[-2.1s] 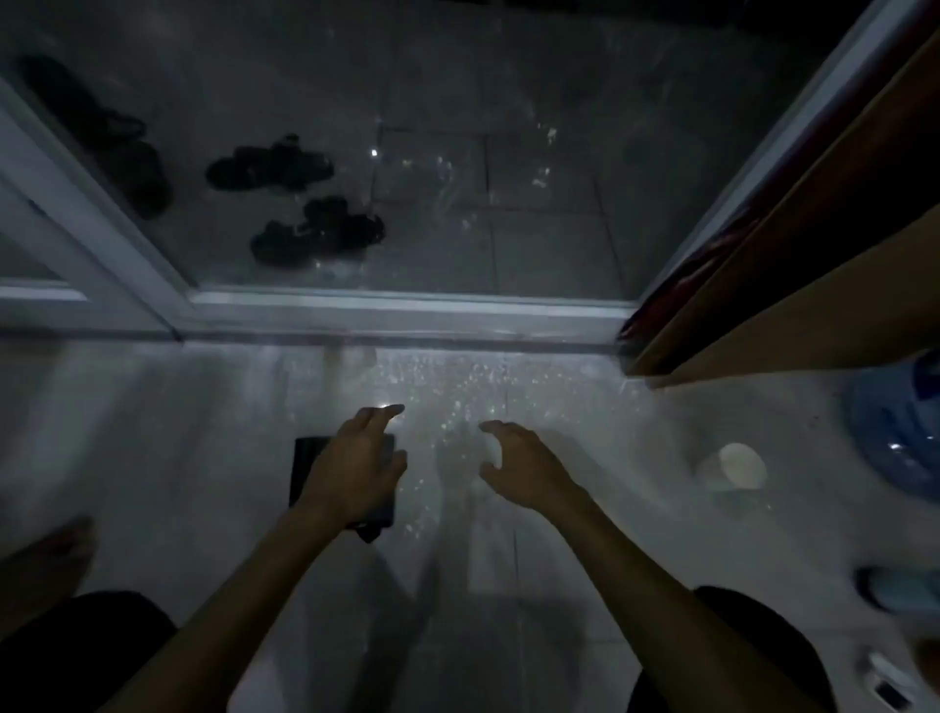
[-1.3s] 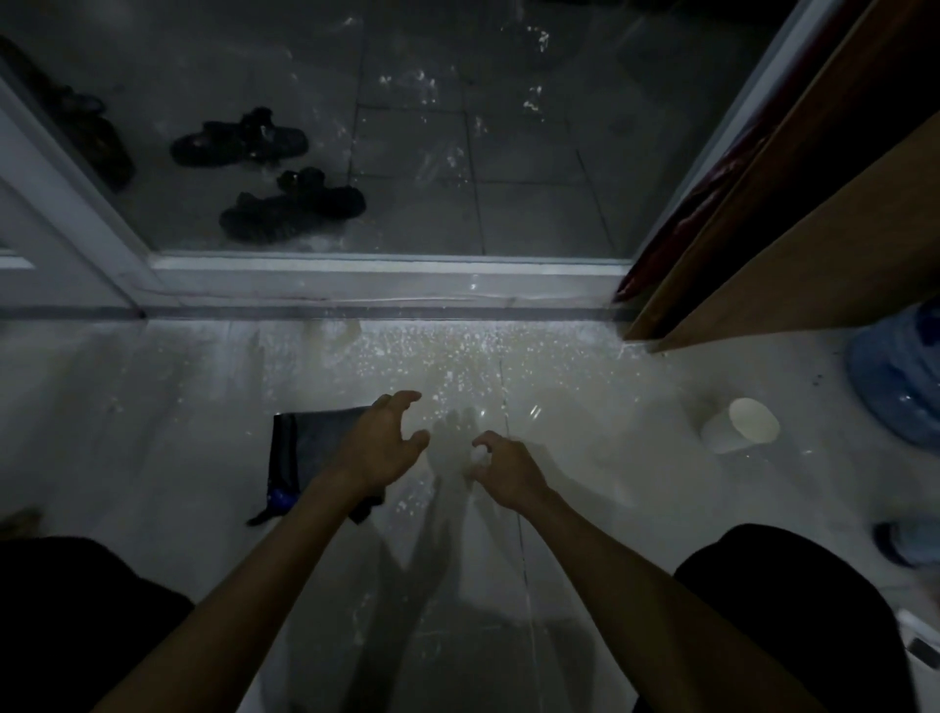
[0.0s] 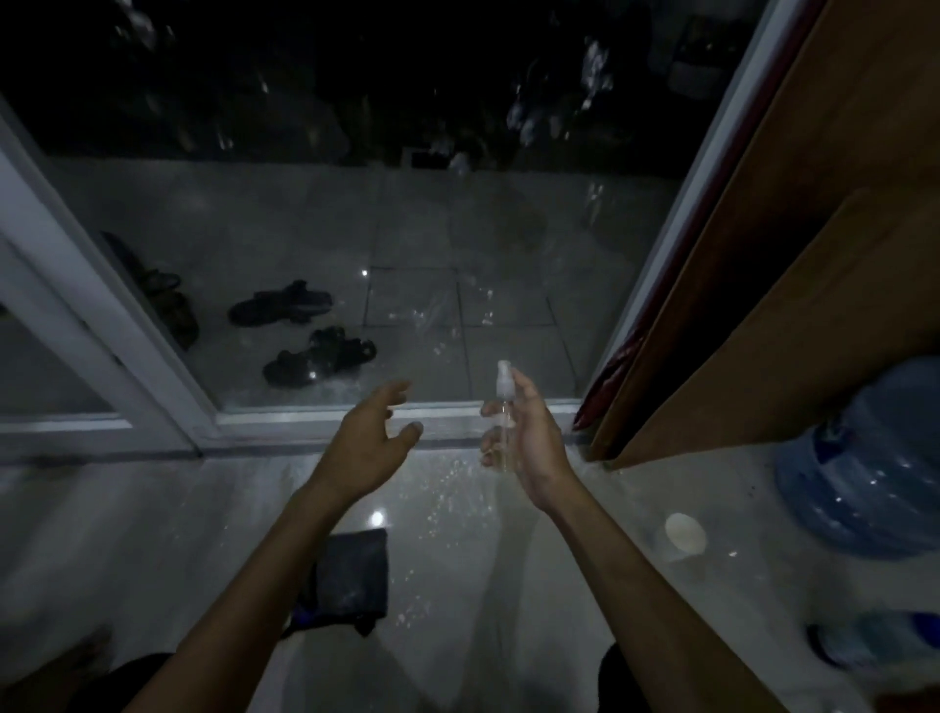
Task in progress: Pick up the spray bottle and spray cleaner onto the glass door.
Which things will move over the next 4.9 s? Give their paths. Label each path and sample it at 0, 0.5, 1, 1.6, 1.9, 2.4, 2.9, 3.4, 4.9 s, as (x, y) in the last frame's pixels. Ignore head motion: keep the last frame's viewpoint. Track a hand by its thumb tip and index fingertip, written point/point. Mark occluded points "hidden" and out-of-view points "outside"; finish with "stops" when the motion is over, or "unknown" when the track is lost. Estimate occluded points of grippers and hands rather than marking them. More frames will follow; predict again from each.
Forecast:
left hand: (420, 419)/(406, 374) outside unknown

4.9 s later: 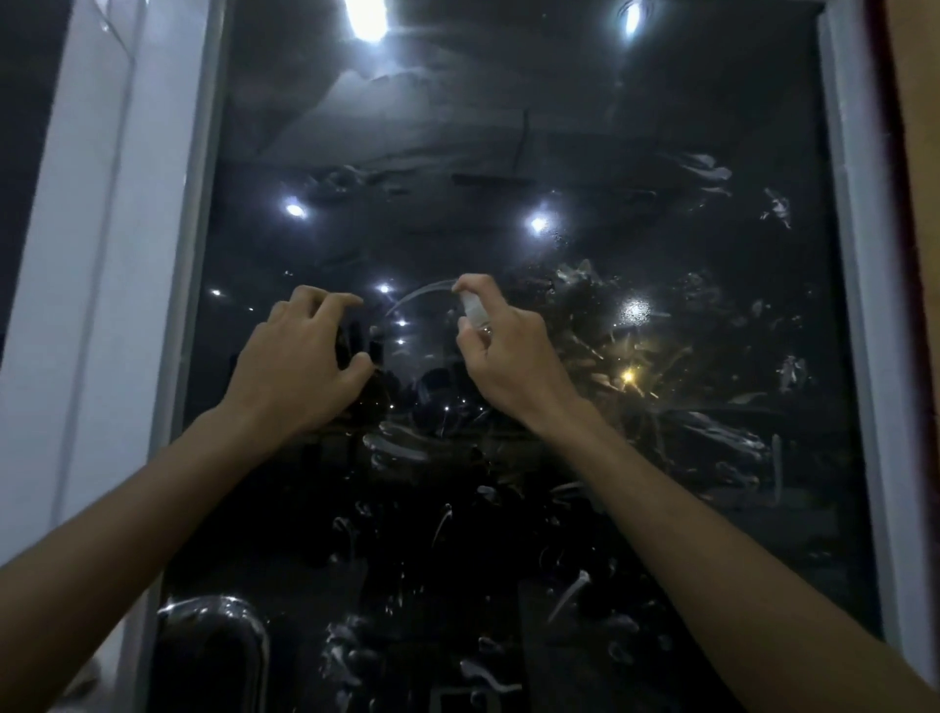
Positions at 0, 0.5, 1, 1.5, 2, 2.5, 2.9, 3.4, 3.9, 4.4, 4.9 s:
small clear spray bottle: (477, 318) (453, 207) (723, 115) (766, 131) (441, 209) (349, 399) (393, 438) (467, 526) (552, 598) (775, 607) outside
left hand: (366, 353)/(354, 294) (375, 290)/(362, 229) (432, 265)/(415, 204) (455, 265)/(434, 204) (309, 287)/(287, 218) (226, 426)/(216, 360) (255, 483)/(248, 423) (321, 513)/(311, 447) (390, 536)/(380, 469) (546, 553)/(523, 487) (648, 635)/(615, 560)
right hand: (464, 320)/(452, 283) (445, 208)/(436, 158) (722, 118)/(723, 78) (759, 132)/(753, 103) (426, 210)/(412, 168) (337, 398)/(323, 366) (382, 443)/(385, 453) (472, 452)/(450, 523) (566, 492)/(533, 562) (789, 501)/(762, 555) (884, 626)/(884, 686)

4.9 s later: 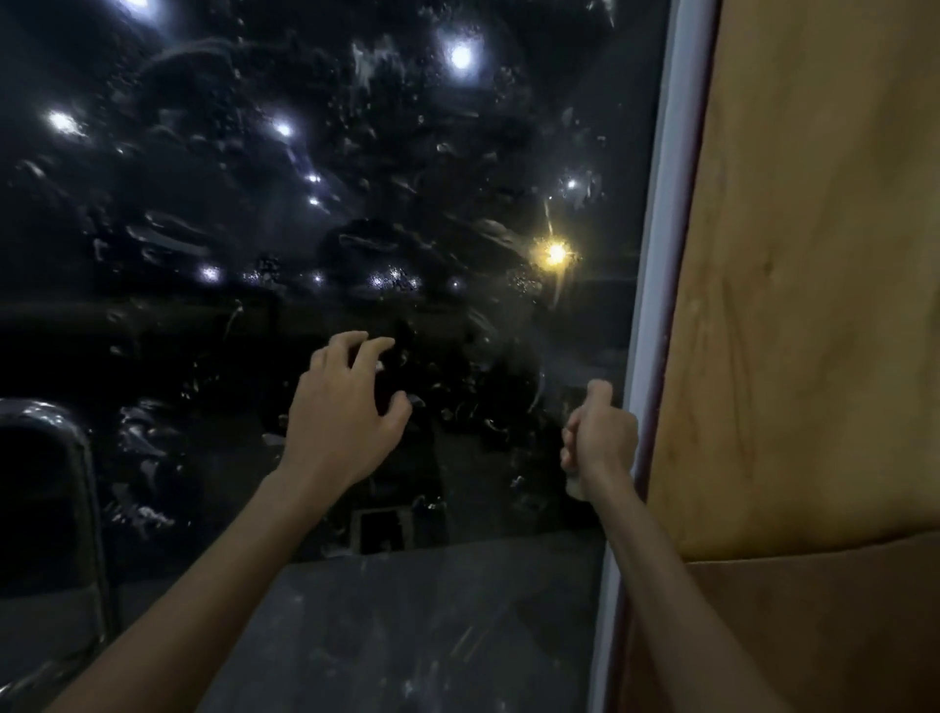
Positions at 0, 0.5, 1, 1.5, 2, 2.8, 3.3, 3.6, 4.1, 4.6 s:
small clear spray bottle: (576, 456) (571, 509) (447, 505) (295, 500) hidden hidden hidden hidden hidden hidden
left hand: (400, 394)/(384, 341) (423, 472)/(405, 417) (330, 501)/(304, 448) (141, 548)/(124, 483) outside (172, 600)/(163, 528) (312, 592)/(298, 526) (381, 606)/(363, 543) (405, 661)/(388, 593) outside/(237, 651)
right hand: (590, 384)/(571, 419) (570, 441)/(566, 499) (441, 446)/(467, 511) (263, 469)/(292, 539) (55, 505)/(66, 583) (297, 540)/(308, 617) (453, 538)/(450, 604) (537, 540)/(536, 603) (516, 598)/(520, 662) (348, 648)/outside

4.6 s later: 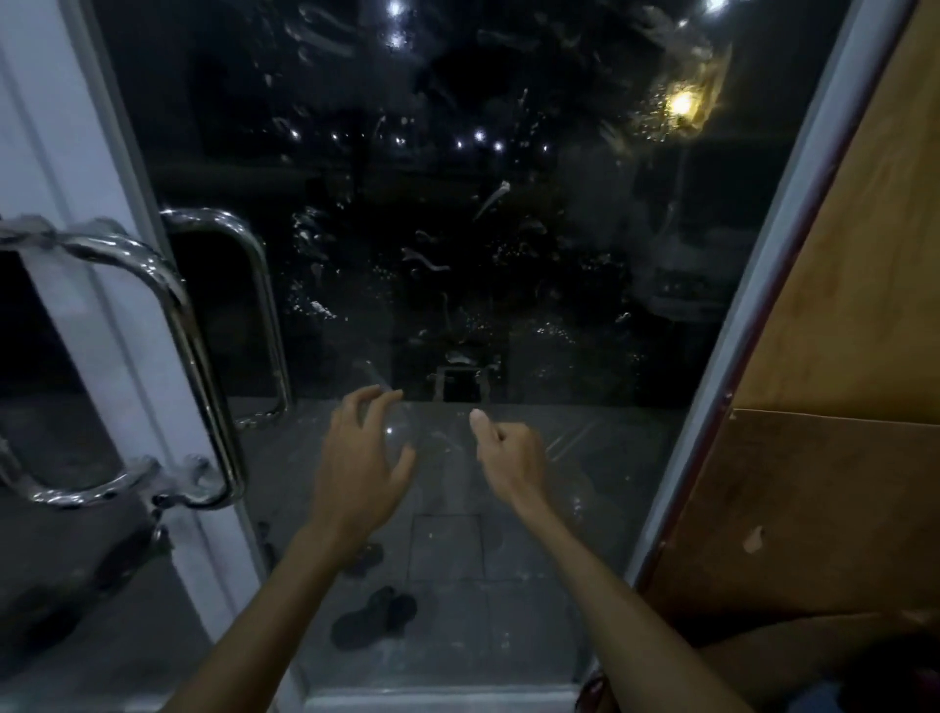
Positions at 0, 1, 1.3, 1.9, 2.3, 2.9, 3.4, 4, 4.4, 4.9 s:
small clear spray bottle: hidden hidden hidden hidden hidden hidden hidden hidden (512, 616) (568, 607)
left hand: (407, 446)/(397, 395) (351, 487)/(336, 433) (430, 488)/(419, 438) (475, 510)/(467, 465) (433, 521)/(426, 482) (383, 576)/(370, 543) (332, 615)/(314, 586) (373, 630)/(359, 600) (407, 625)/(394, 593) (450, 611)/(441, 578)
right hand: (473, 412)/(483, 460) (447, 426)/(447, 475) (555, 440)/(539, 483) (567, 480)/(556, 524) (485, 498)/(487, 529) (415, 564)/(422, 597) (347, 590)/(360, 618) (446, 595)/(449, 609) (507, 576)/(499, 599) (570, 571)/(556, 598)

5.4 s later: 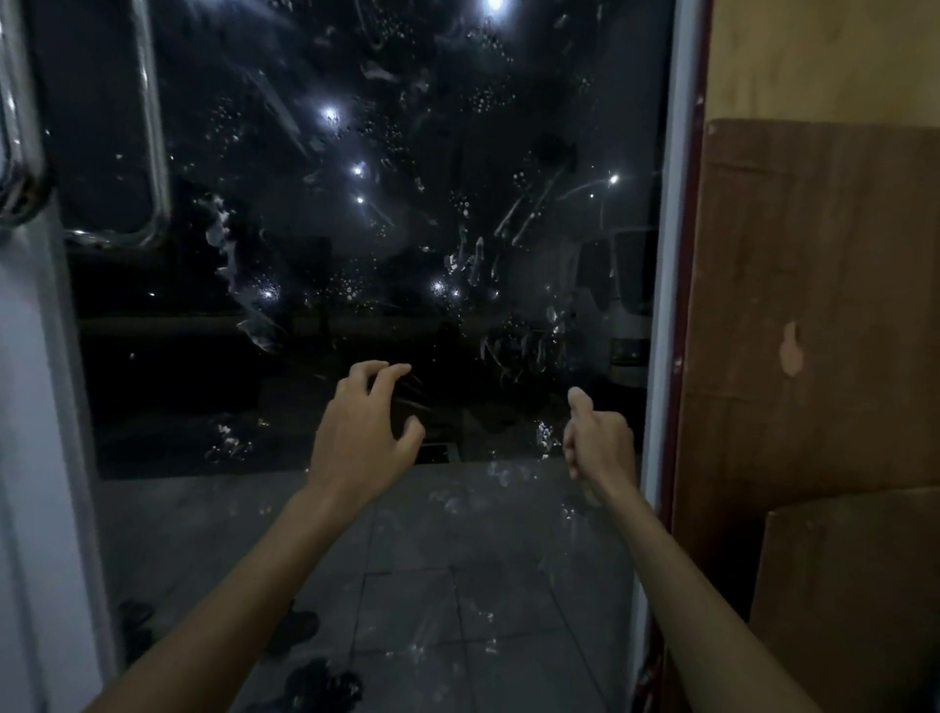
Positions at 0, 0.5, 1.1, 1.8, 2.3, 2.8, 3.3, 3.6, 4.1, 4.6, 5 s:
small clear spray bottle: (582, 463) hidden hidden hidden hidden hidden hidden hidden hidden (450, 577) (522, 566)
left hand: (415, 413)/(403, 361) (401, 468)/(388, 419) (293, 488)/(280, 436) (145, 510)/(126, 451) (104, 517)/(81, 454) (162, 530)/(142, 466) (145, 552)/(124, 491) (151, 574)/(134, 515) (251, 615)/(241, 560) (305, 618)/(294, 563) (335, 625)/(323, 570)
right hand: (573, 391)/(563, 444) (527, 446)/(529, 506) (390, 447)/(401, 503) (191, 471)/(223, 525) (184, 447)/(216, 510) (321, 419)/(318, 472) (209, 496)/(231, 555) (210, 529)/(239, 582) (381, 537)/(364, 597) (457, 525)/(432, 574) (519, 523)/(489, 565)

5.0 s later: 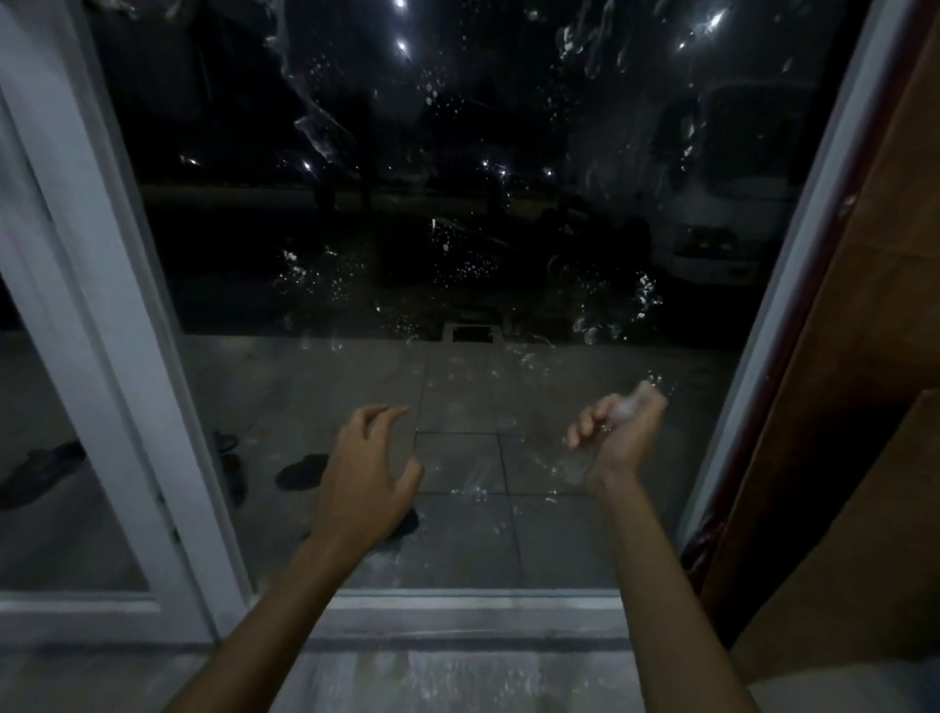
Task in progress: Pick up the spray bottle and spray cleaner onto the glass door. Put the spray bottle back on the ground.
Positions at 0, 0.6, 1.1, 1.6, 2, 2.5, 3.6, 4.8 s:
small clear spray bottle: (617, 419) (630, 502) (618, 524) (527, 558) (512, 593) (503, 572) hidden hidden
left hand: (417, 455)/(402, 404) (467, 493)/(456, 444) (478, 519)/(469, 466) (505, 556)/(496, 520) (517, 572)/(528, 584) (510, 537)/(523, 550) (471, 506)/(488, 538) (304, 503)/(331, 518)
right hand: (616, 377)/(581, 415) (653, 455)/(631, 479) (627, 477)/(607, 507) (546, 492)/(504, 526) (528, 518)/(492, 536) (539, 552)/(537, 558) (589, 602)/(585, 613) (511, 641)/(508, 661)

